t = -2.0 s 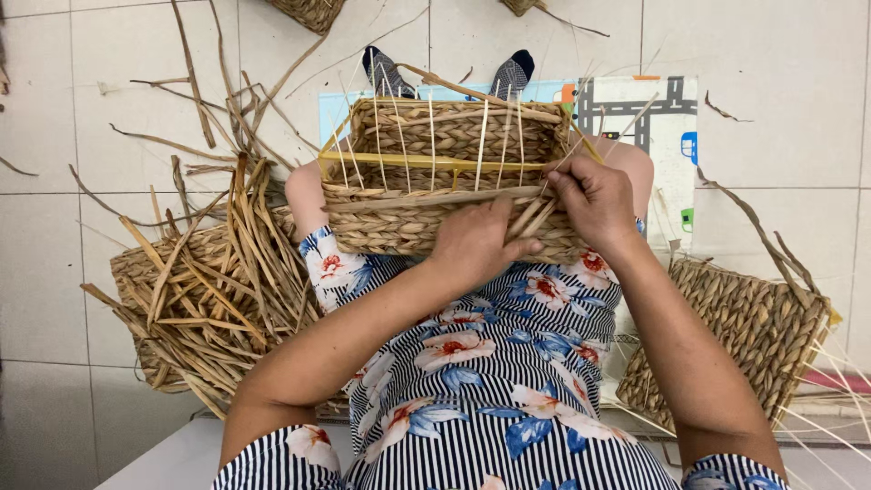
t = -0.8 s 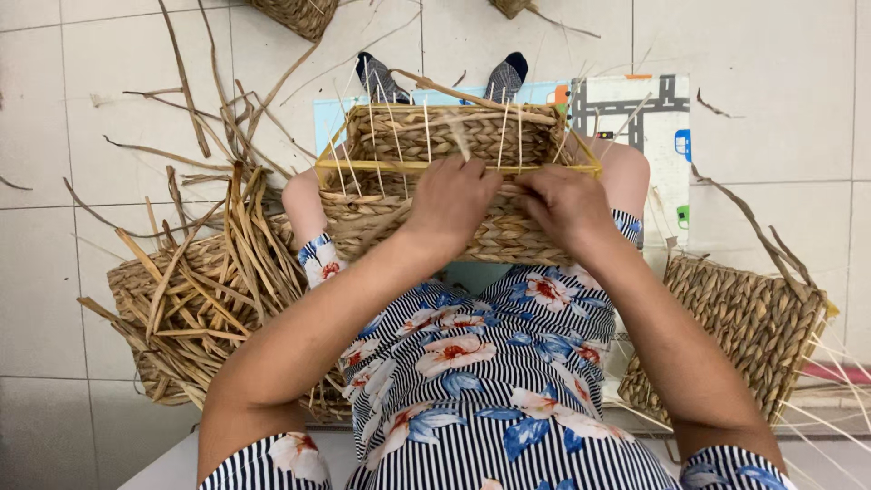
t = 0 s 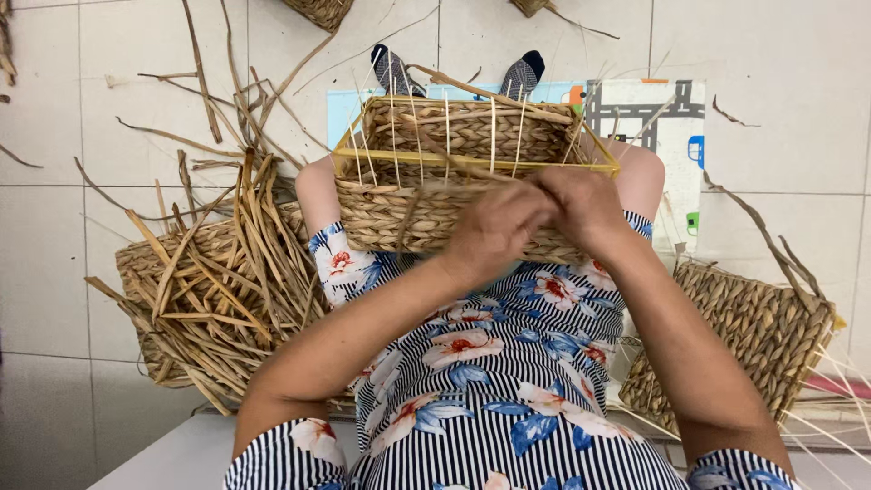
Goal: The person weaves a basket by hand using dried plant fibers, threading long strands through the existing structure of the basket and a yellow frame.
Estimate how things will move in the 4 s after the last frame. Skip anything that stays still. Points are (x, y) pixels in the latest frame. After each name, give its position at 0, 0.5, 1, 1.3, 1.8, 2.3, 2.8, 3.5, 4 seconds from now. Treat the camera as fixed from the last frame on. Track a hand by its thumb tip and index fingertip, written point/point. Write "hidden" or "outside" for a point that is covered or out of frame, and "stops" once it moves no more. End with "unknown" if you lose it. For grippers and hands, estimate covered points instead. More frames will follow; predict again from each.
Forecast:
woven basket with yellow frame: (470, 178) (474, 178) (482, 175) (476, 178) (479, 178) (483, 179) stops
left hand: (551, 221)/(550, 216) (515, 225)/(501, 203) (490, 198)/(486, 188) (511, 180)/(520, 168) (522, 214)/(517, 211) (503, 230)/(501, 199) (490, 212)/(495, 196) (458, 166)/(464, 142) (506, 193)/(501, 206)
right hand: (539, 193)/(545, 191) (544, 181)/(544, 173) (525, 188)/(534, 181) (527, 189)/(535, 184) (521, 193)/(522, 186) (530, 183)/(527, 177) (530, 184)/(526, 178) (506, 192)/(513, 186) (521, 199)/(521, 190)

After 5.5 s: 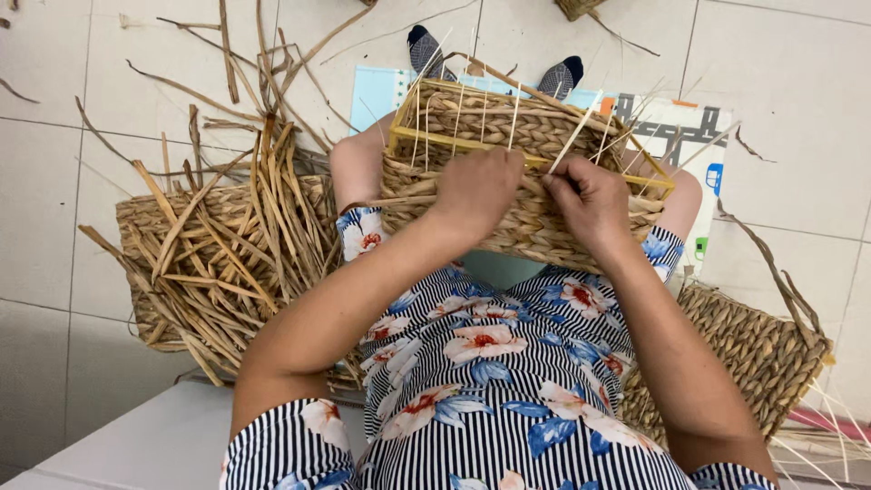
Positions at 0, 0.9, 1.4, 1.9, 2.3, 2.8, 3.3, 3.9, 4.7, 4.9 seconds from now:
woven basket with yellow frame: (519, 174) (522, 167) (521, 167) (521, 167) (512, 170) (509, 172) (501, 178) (512, 173) (521, 174) (522, 172)
thin dried fiber strand: hidden hidden hidden hidden hidden (523, 208) (507, 230) (474, 239) stops
left hand: (499, 182)/(497, 171) (522, 178)/(524, 168) (532, 172)/(534, 163) (514, 170)/(515, 163) (502, 182)/(497, 167) (506, 180)/(495, 181) (456, 208)/(465, 217) (220, 286)/(219, 284) (218, 321)/(207, 318) (222, 306)/(218, 301)
right hand: (550, 179)/(550, 175) (533, 183)/(537, 177) (543, 187)/(550, 173) (534, 172)/(547, 167) (534, 177)/(542, 171) (542, 177)/(548, 178) (568, 199)/(562, 197) (580, 206)/(576, 206) (551, 214)/(544, 213) (541, 211)/(538, 214)

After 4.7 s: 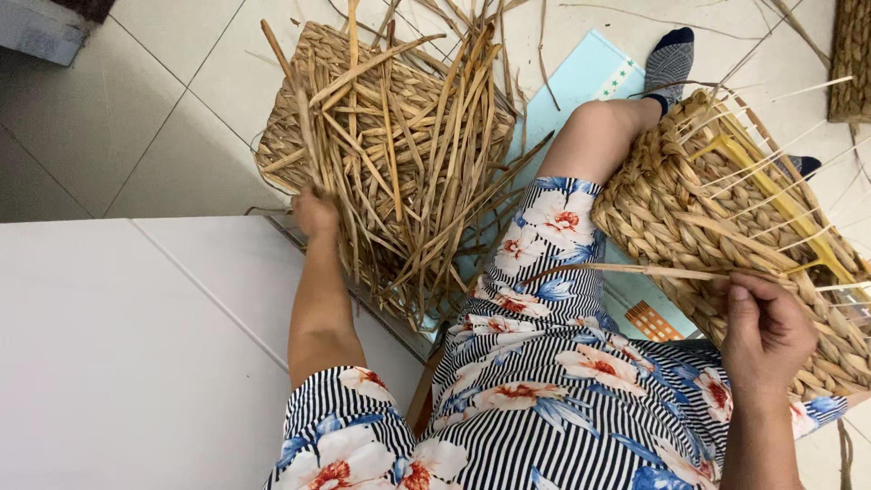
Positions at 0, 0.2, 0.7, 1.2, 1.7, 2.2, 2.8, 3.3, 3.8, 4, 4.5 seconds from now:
woven basket with yellow frame: (735, 238) (740, 237) (759, 237) (772, 244) (804, 258) (779, 250) (749, 239) (771, 243) (779, 251) (772, 253) (757, 253)
thick dried fiber strand: (308, 143) (320, 131) (560, 189) (686, 250) (628, 231) (618, 222) (591, 239) (622, 207) (610, 194) (614, 206) (640, 193)
thin dried fiber strand: (633, 269) (636, 268) (638, 269) (626, 266) hidden hidden hidden (695, 262) (672, 270) (717, 273) (611, 179)
left hand: (324, 195)/(315, 186) (338, 185)/(336, 178) (480, 202)/(495, 197) (546, 207)/(557, 194) (754, 285)/(776, 276) (745, 244)/(748, 238) (727, 224)/(728, 221) (721, 236)/(751, 224) (694, 234)/(722, 224) (687, 293)/(718, 258) (704, 219)/(706, 207)
right hand: (741, 293)/(733, 288) (734, 285)/(726, 285) (756, 280)/(753, 267) (837, 315)/(834, 313) (781, 309)/(796, 303) (777, 283)/(787, 261) (741, 253)/(736, 262) (743, 253)/(754, 255) (750, 264)/(762, 251) (762, 271)/(763, 252) (771, 282)/(769, 255)

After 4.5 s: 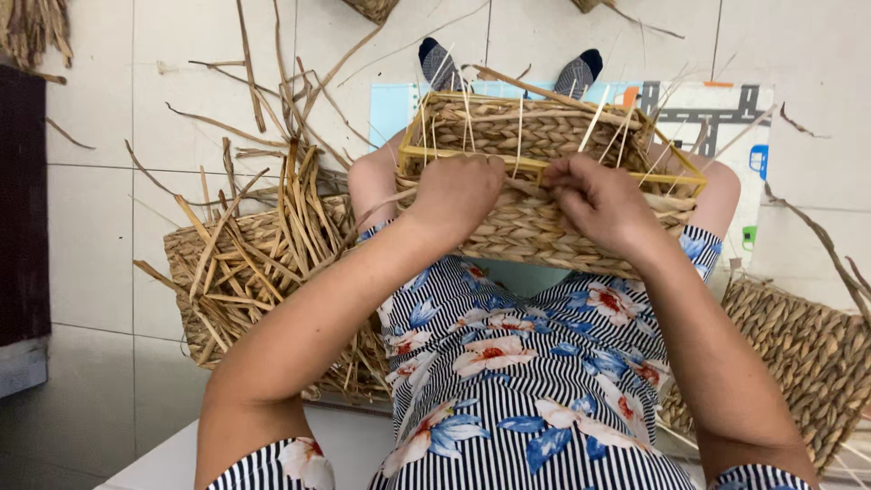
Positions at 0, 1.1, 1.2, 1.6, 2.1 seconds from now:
thick dried fiber strand: (425, 195) (453, 257) (456, 252) (434, 205) (437, 198)
thin dried fiber strand: (395, 200) (447, 194) (428, 226) hidden hidden
left hand: (491, 179)/(485, 169) (524, 167)/(513, 130) (529, 160)/(518, 146) (515, 209)/(515, 187) (491, 239)/(485, 210)
right hand: (564, 196)/(549, 176) (532, 197)/(533, 183) (533, 200)/(533, 185) (524, 190)/(520, 178) (521, 181)/(521, 171)

